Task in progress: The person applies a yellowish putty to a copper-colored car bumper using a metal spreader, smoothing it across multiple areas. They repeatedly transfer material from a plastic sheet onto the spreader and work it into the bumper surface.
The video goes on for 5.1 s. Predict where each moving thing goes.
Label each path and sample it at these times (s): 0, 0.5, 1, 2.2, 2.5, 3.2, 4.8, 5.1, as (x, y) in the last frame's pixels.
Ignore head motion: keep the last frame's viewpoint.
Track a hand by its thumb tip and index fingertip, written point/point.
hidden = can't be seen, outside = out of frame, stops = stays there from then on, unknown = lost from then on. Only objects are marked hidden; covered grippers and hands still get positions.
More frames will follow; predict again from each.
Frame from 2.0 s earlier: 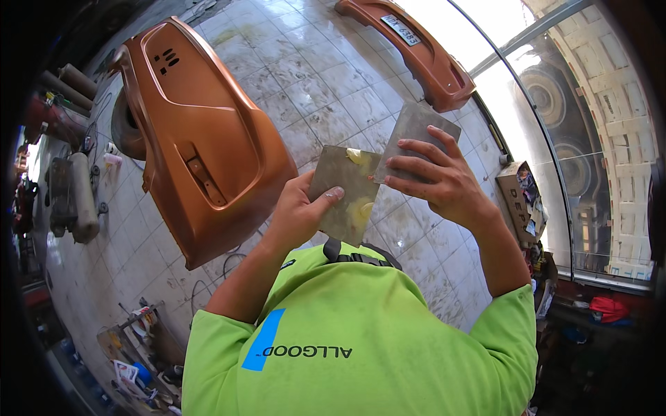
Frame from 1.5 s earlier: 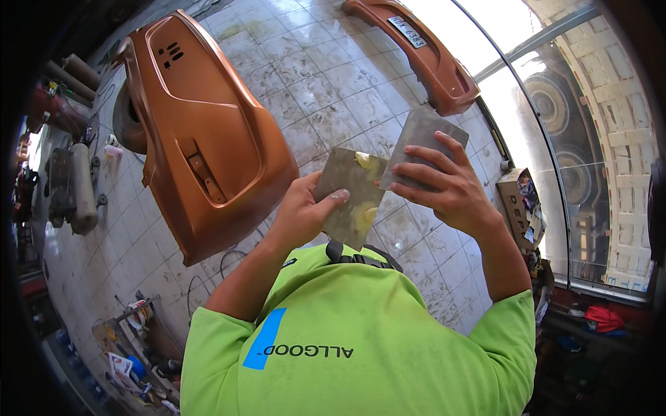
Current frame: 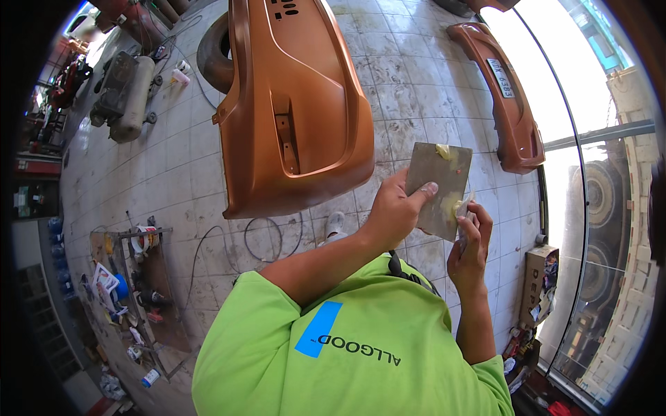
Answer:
metal putty mixing plate: (438, 189) (421, 183) (413, 223) (357, 345) (314, 340) (304, 347) (293, 251) (293, 252)
metal putty spreader: (463, 224) (452, 231) (425, 266) (409, 340) (356, 353) (349, 358) (317, 256) (315, 254)
left hand: (432, 182)/(438, 173) (414, 190)/(414, 181) (407, 228)/(407, 217) (354, 350)/(357, 337) (314, 348)/(313, 337) (301, 353)/(303, 344) (292, 256)/(291, 251) (293, 260)/(291, 256)
right hand: (461, 242)/(456, 217) (447, 259)/(436, 229) (427, 288)/(409, 263) (407, 350)/(392, 343) (357, 364)/(337, 358) (350, 367)/(333, 354) (316, 270)/(306, 265) (315, 268)/(303, 265)

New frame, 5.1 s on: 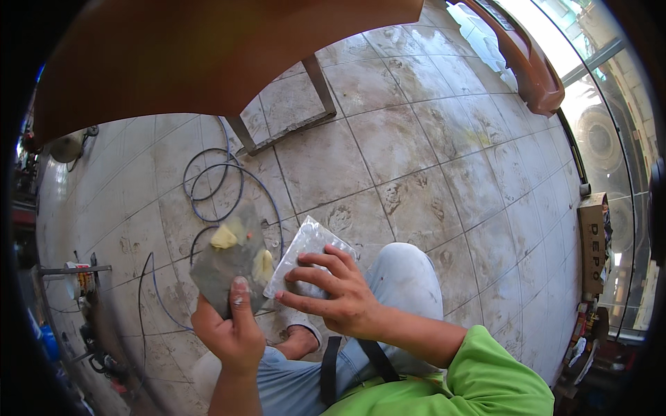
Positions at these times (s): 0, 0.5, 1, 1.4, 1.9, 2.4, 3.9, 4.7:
metal putty mixing plate: (233, 260) (201, 266) (257, 239) (191, 242) (202, 239) (223, 230) (231, 228) (204, 241)
metal putty spreader: (310, 262) (325, 277) (373, 203) (310, 297) (333, 256) (342, 278) (314, 277) (338, 247)
left hand: (238, 286)/(230, 274) (215, 288)/(204, 274) (260, 265)/(251, 247) (197, 270)/(187, 245) (217, 263)/(209, 244) (220, 251)/(212, 229) (227, 243)/(224, 221) (218, 263)/(213, 244)
right hand: (316, 302)/(278, 299) (336, 316)/(301, 316) (383, 249)/(329, 240) (325, 329)/(276, 361) (349, 290)/(297, 297) (355, 322)/(316, 347) (337, 317)/(296, 340) (361, 280)/(304, 289)

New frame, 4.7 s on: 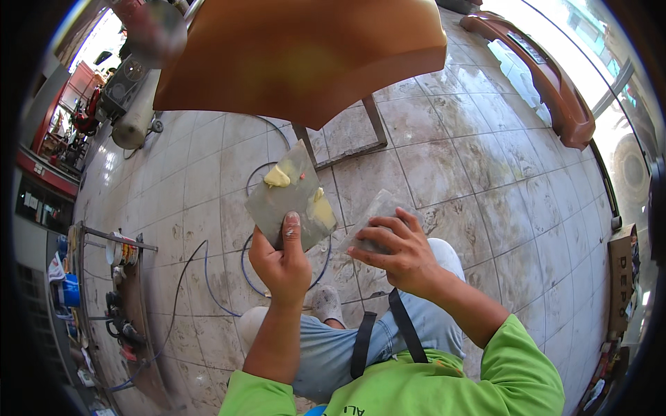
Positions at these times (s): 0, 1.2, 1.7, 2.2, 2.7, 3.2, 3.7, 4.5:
metal putty mixing plate: (290, 200) (287, 201) (339, 202) (330, 206) (314, 207) (301, 200) (316, 200) (331, 203)
metal putty spreader: (377, 226) (371, 221) (390, 206) (393, 210) (382, 195) (367, 241) (385, 232) (379, 214)
left hand: (298, 213)/(295, 204) (295, 217)/(290, 206) (337, 222)/(333, 214) (328, 224)/(323, 215) (301, 215)/(295, 196) (298, 208)/(293, 191) (315, 209)/(313, 202) (322, 205)/(320, 193)
right hand: (391, 256)/(349, 250) (387, 260)/(353, 254) (396, 246)/(362, 235) (397, 252)/(360, 239) (385, 230)/(359, 213) (367, 280)/(343, 280) (391, 264)/(357, 256) (386, 242)/(361, 227)

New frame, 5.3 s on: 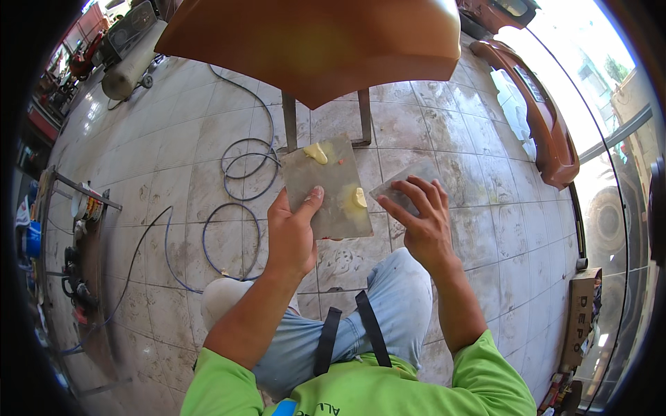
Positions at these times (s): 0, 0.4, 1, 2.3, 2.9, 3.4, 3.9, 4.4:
metal putty mixing plate: (326, 189) (337, 163) (381, 133) (355, 130) (362, 134) (367, 133) stops
metal putty spreader: (408, 191) (407, 229) (472, 16) (440, 7) (425, 13) (440, 6) (447, 19) (463, 16)
left hand: (318, 185)/(320, 174) (334, 179)/(331, 162) (369, 137)/(377, 116) (356, 137)/(359, 129) (362, 137)/(368, 130) stops
right hand: (411, 219)/(381, 200) (415, 245)/(413, 203) (484, 31)/(457, 2) (448, 21)/outside (442, 30)/outside (453, 23)/outside (456, 31)/(443, 5) (467, 31)/(451, 7)

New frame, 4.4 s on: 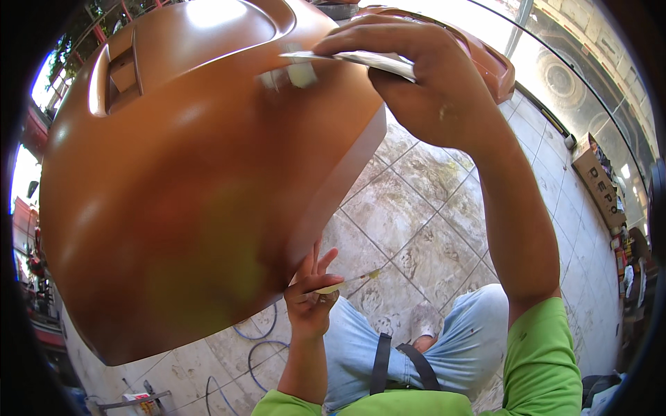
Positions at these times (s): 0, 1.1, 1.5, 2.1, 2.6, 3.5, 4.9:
metal putty mixing plate: (338, 285) (339, 278) (346, 283) (344, 275) (352, 276) (350, 282) (350, 273)
metal putty spreader: (354, 61) (334, 65) (280, 66) (275, 73) (286, 80) (322, 64) (301, 56)
left hand: (336, 291)/(338, 280) (338, 285)/(338, 275) (338, 289)/(339, 276) (339, 283)/(334, 257) (343, 284)/(342, 264) (340, 288)/(342, 270) (343, 282)/(342, 261)
right hand: (374, 82)/(326, 58) (365, 78)/(305, 52) (316, 79)/(255, 55) (313, 88)/(248, 61) (320, 98)/(261, 64) (350, 81)/(288, 63) (341, 72)/(279, 54)

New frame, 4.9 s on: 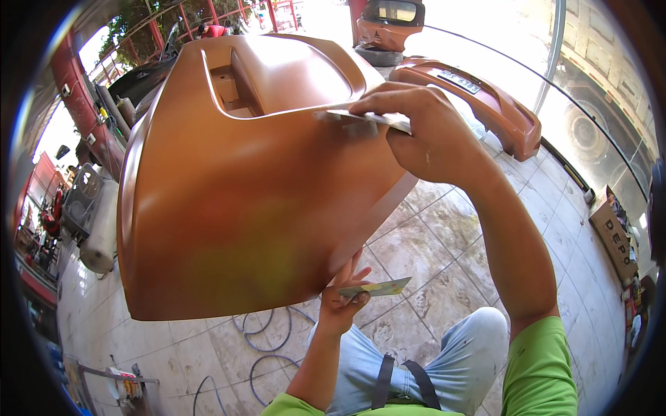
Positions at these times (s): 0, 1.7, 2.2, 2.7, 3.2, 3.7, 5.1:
metal putty mixing plate: (375, 288) (164, 67) (156, 76) (161, 72) (161, 74) (139, 64) (154, 58)
metal putty spreader: (370, 120) (345, 95) (333, 90) (336, 81) (328, 74) (293, 11) (212, 86)
left hand: (368, 295)/(370, 277) (159, 59)/(158, 65) (151, 60)/(153, 71) (154, 61)/(157, 66) (155, 62)/(149, 66) (132, 59)/(139, 63) (152, 45)/(154, 49)
right hand: (395, 134)/(356, 115) (357, 87)/(355, 106) (337, 77)/(352, 105) (339, 73)/(351, 96) (331, 65)/(337, 87) outside/(309, 38) (204, 54)/(231, 88)

